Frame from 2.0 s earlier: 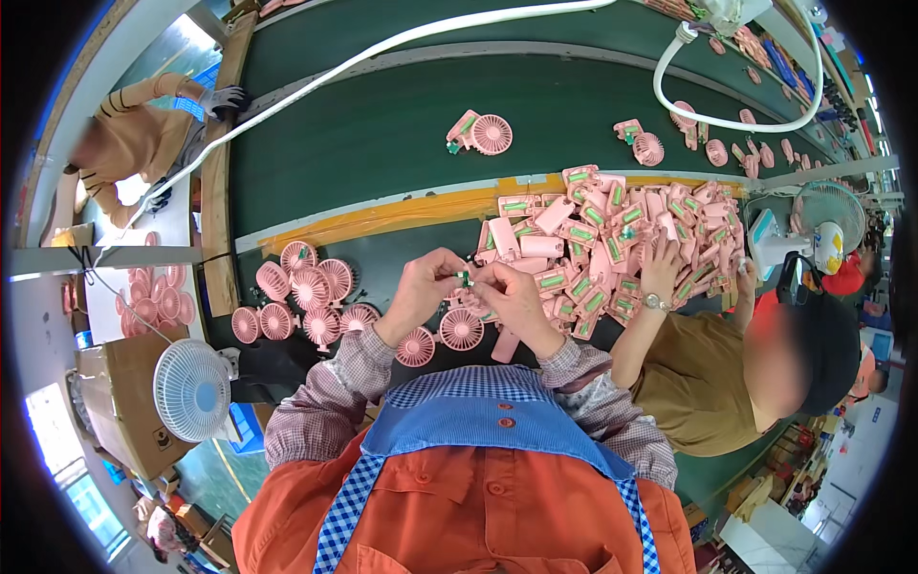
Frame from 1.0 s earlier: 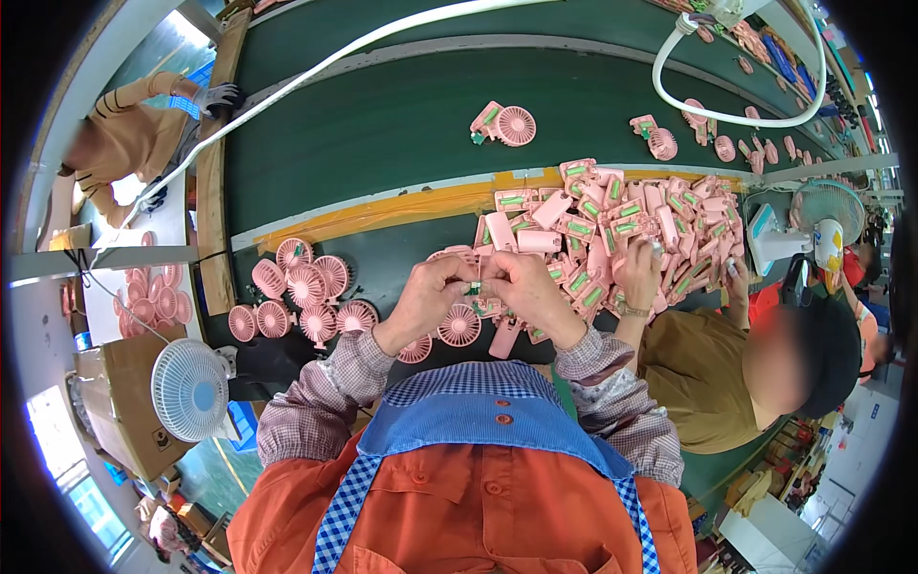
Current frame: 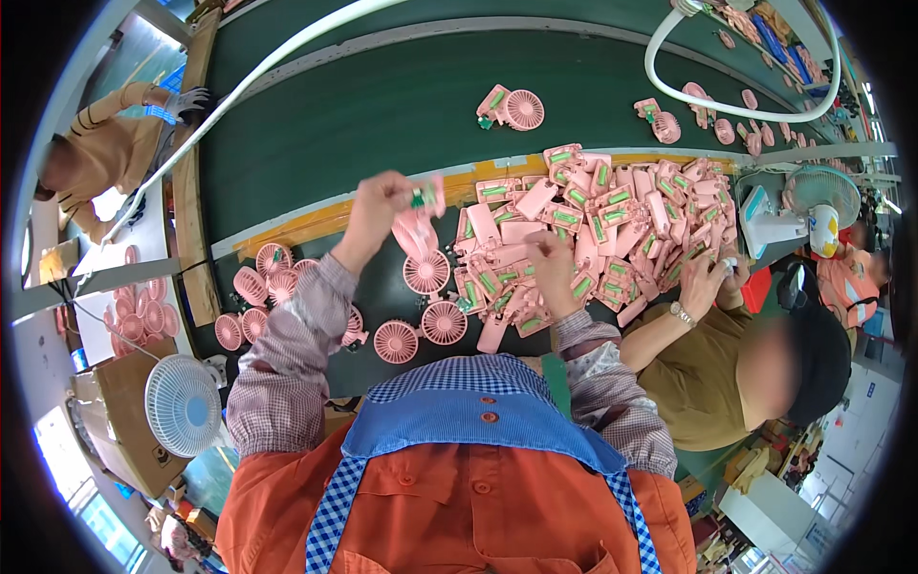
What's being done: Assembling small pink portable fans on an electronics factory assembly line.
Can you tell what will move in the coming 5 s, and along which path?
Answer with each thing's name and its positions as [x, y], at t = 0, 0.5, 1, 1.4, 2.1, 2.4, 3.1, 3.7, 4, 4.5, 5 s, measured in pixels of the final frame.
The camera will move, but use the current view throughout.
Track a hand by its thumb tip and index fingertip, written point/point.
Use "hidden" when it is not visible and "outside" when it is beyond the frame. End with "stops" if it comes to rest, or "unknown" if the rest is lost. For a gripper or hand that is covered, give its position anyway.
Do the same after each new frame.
pink fan head with circuit board: [415, 234] [414, 124] [456, 158] stops
pink fan handle with battery: [433, 197] [390, 109] [415, 144] stops
pink fan head with circuit board: [443, 321] [443, 321] [443, 321] [443, 321] [443, 321] [443, 321] [457, 300] [447, 314] [443, 319] [465, 314] [459, 312]
pink fan handle with battery: hidden hidden hidden [514, 263] [499, 273] [491, 285] [479, 305] [472, 315] [472, 333] [480, 314] [476, 316]
pink fan head with circuit board: [426, 271] [426, 271] [426, 271] [415, 273] [402, 278] stops
left hand: [411, 197]/[414, 194] [367, 119]/[371, 116] [380, 223]/[372, 206] [435, 286]/[430, 256] [434, 269]/[435, 263] [433, 274]/[432, 266] [447, 282]/[452, 272] [453, 294]/[458, 285] stops
right hand: [528, 246]/[528, 240] [546, 229]/[548, 217] [543, 237]/[536, 230] [519, 249]/[512, 246] [502, 269]/[495, 246] [496, 275]/[494, 275] [463, 285]/[463, 286] [468, 292]/[471, 286] [475, 293]/[476, 286] stops

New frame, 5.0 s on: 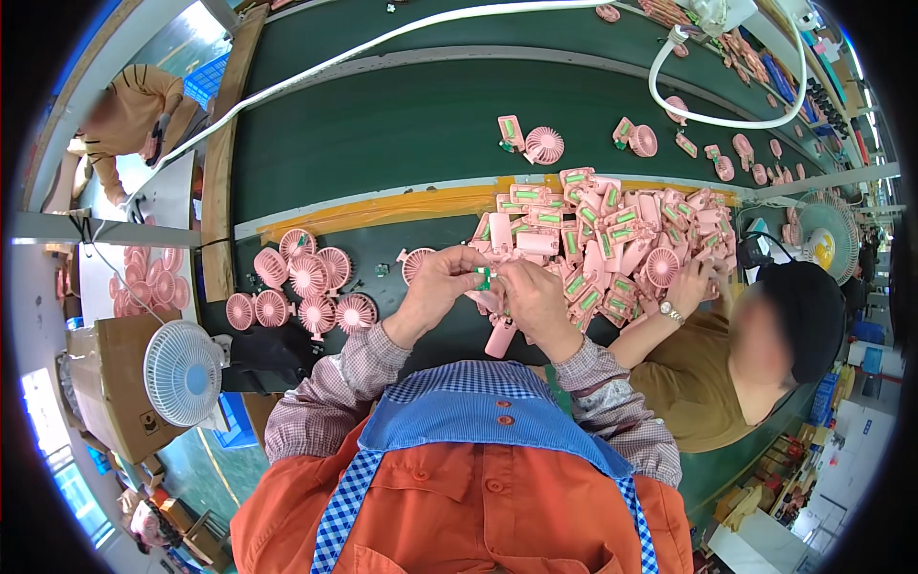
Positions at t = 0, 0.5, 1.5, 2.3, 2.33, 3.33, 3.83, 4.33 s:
pink fan head with circuit board: [483, 297] [470, 305] [469, 319] [478, 307] [478, 307] [474, 314] [481, 321] [472, 264]
pink fan handle with battery: [499, 301] [489, 310] [501, 309] [499, 303] [500, 303] [512, 307] [511, 296] [508, 242]
left hand: [483, 279]/[488, 266] [480, 289]/[485, 277] [487, 294]/[490, 284] [476, 289]/[488, 278] [476, 288]/[487, 277] [477, 297]/[480, 288] [480, 297]/[480, 295] [465, 254]/[466, 253]
right hand: [502, 281]/[508, 273] [495, 283]/[495, 286] [499, 291]/[504, 287] [500, 286]/[507, 280] [499, 285]/[507, 279] [499, 296]/[505, 289] [495, 291]/[503, 287] [515, 273]/[513, 266]

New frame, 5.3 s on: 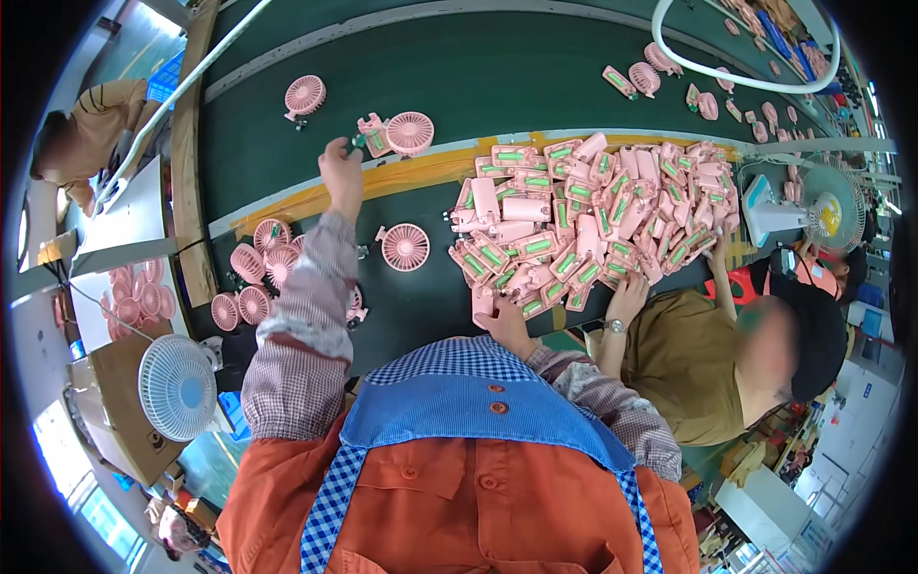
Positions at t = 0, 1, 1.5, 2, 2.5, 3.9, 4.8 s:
pink fan head with circuit board: [409, 133] [653, 73] stops
pink fan handle with battery: [374, 136] [624, 61] stops
pink fan head with circuit board: [404, 247] [404, 247] [404, 247] [404, 247] [404, 247] [422, 280] [423, 286]
pink fan handle with battery: [483, 304] [460, 312] [444, 317] [448, 313] [438, 306] [434, 282] [438, 290]
left hand: [356, 154]/[348, 147] [456, 307]/[459, 299] [452, 301]/[453, 297] [365, 256]/[352, 242] [368, 253]/[367, 250] [422, 273]/[419, 266] [429, 277]/[427, 270]
right hand: [476, 316]/[486, 310] [458, 308]/[446, 292] [456, 301]/[446, 304] [455, 296]/[450, 305] [446, 304]/[439, 307] [431, 276]/[433, 279] [437, 275]/[436, 280]

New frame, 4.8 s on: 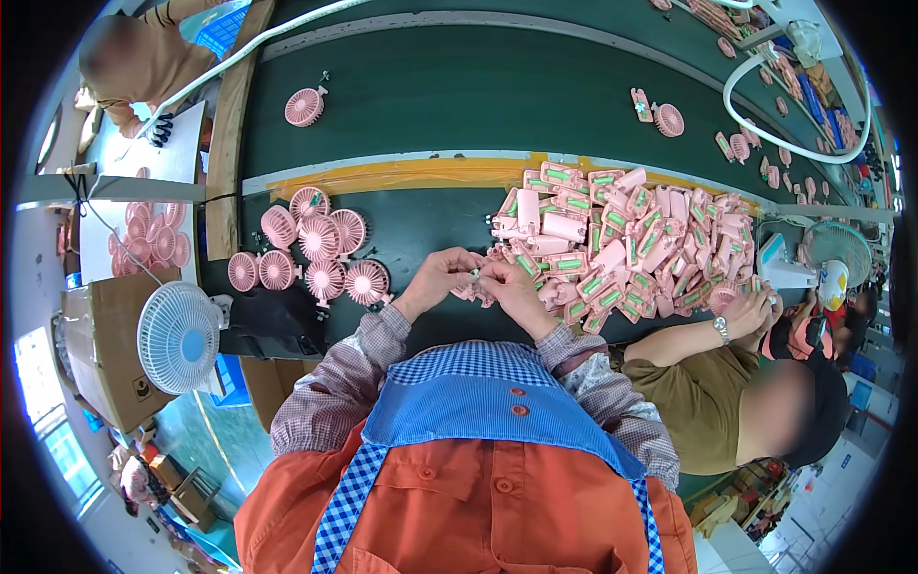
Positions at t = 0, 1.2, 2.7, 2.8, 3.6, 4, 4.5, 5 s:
pink fan head with circuit board: [465, 286] [469, 288] [473, 296] [472, 289] [499, 136] [503, 112] [493, 114] [493, 114]
pink fan handle with battery: [485, 291] [494, 282] [496, 285] [494, 274] [504, 109] [472, 105] [479, 130] [479, 130]
pink fan head with circuit board: [366, 281] [366, 281] [366, 281] [366, 281] [366, 281] [366, 281] [366, 281] [393, 271]
pink fan handle with battery: hidden hidden hidden hidden hidden hidden [549, 244] [499, 269]
left hand: [473, 278]/[474, 271] [471, 282]/[477, 277] [474, 279]/[475, 280] [467, 266]/[467, 266] [489, 114]/[490, 114] [462, 109]/[463, 108] [374, 183]/[375, 178] [397, 293]/[390, 261]
right hand: [482, 278]/[480, 283] [486, 277]/[490, 278] [484, 280]/[487, 279] [488, 264]/[488, 261] [500, 217]/[499, 222] [547, 216]/[540, 214] [557, 231]/[550, 230] [508, 260]/[499, 253]

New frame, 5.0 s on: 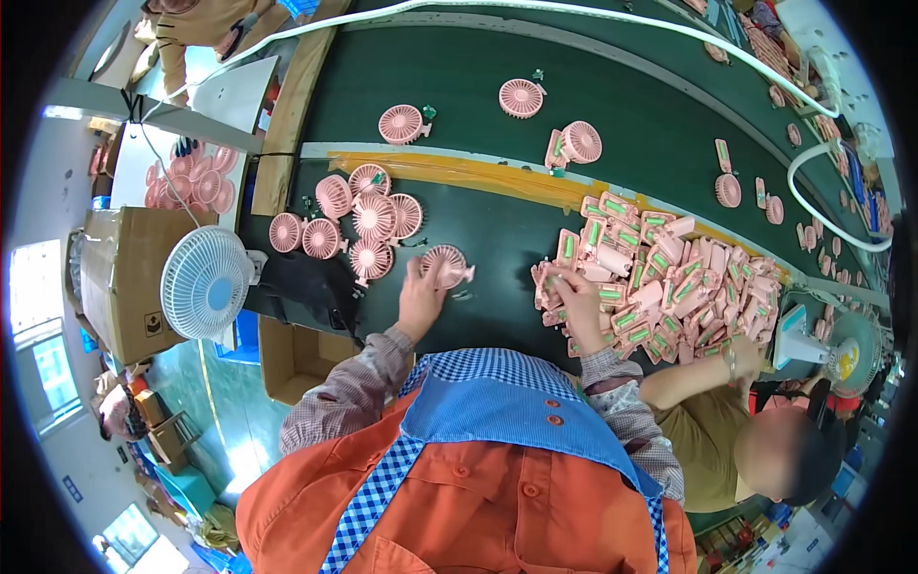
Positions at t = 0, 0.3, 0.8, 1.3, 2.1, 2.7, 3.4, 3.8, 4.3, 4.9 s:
pink fan head with circuit board: [445, 267] [469, 266] [462, 261] [491, 281] [522, 289] [530, 289] [537, 293] [524, 254] [556, 95] [548, 98]
pink fan handle with battery: [546, 287] [545, 295] [538, 305] [534, 294] [548, 291] [551, 294] [548, 292] [541, 237] [545, 72] [510, 96]
left hand: [441, 289]/[441, 256] [466, 266]/[464, 239] [493, 267]/[502, 258] [498, 267]/[504, 251] [523, 281]/[527, 276] [527, 278]/[528, 280] [525, 282]/[523, 283] [504, 232]/[502, 234] [495, 74]/[499, 73] [463, 122]/[464, 116]
right hand: [556, 280]/[550, 271] [550, 294]/[542, 280] [537, 298]/[536, 298] [529, 290]/[524, 295] [534, 282]/[533, 283] [542, 282]/[543, 286] [534, 285]/[543, 286] [586, 263]/[590, 252] [588, 269]/[588, 259] [593, 271]/[595, 264]

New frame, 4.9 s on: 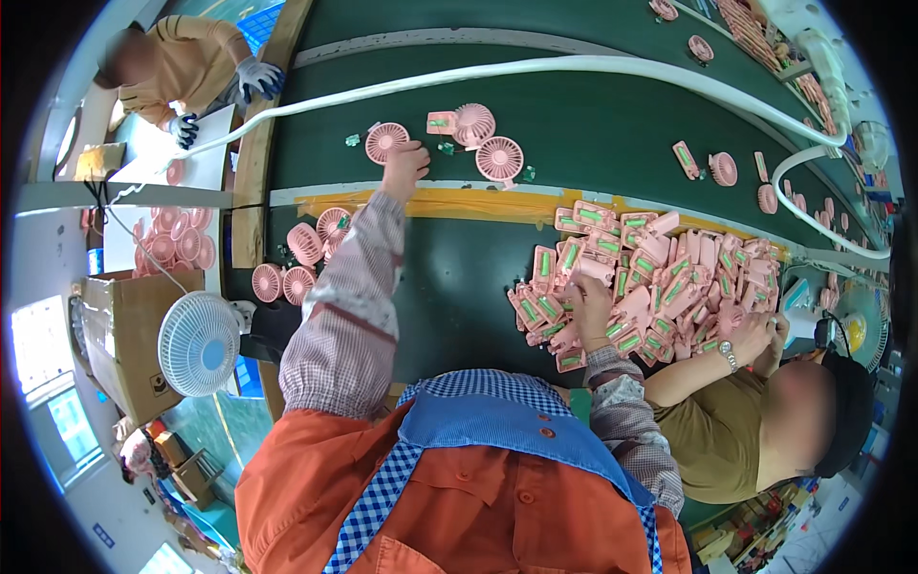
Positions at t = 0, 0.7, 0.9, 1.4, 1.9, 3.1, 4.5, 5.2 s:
pink fan head with circuit board: hidden [340, 273] [393, 270] [473, 281] [473, 281] [482, 287] [481, 324] [486, 322]
pink fan head with circuit board: [374, 256] [374, 256] [427, 244] [487, 235] stops
pink fan handle with battery: hidden [528, 314] [517, 316] [508, 321] [510, 321] [503, 309] [521, 303] [524, 292]
left hand: [423, 150]/[424, 143] [361, 273]/[331, 260] [405, 278]/[385, 257] [461, 258]/[452, 237] [478, 252]/[477, 237] [482, 284]/[477, 278] [498, 318]/[492, 311] [500, 305]/[503, 308]
right hand: [575, 288]/[577, 280] [546, 300]/[543, 299] [531, 309]/[526, 307] [517, 319]/[509, 313] [518, 319]/[514, 321] [509, 306]/[506, 303] [512, 312]/[514, 312] [514, 307]/[518, 309]

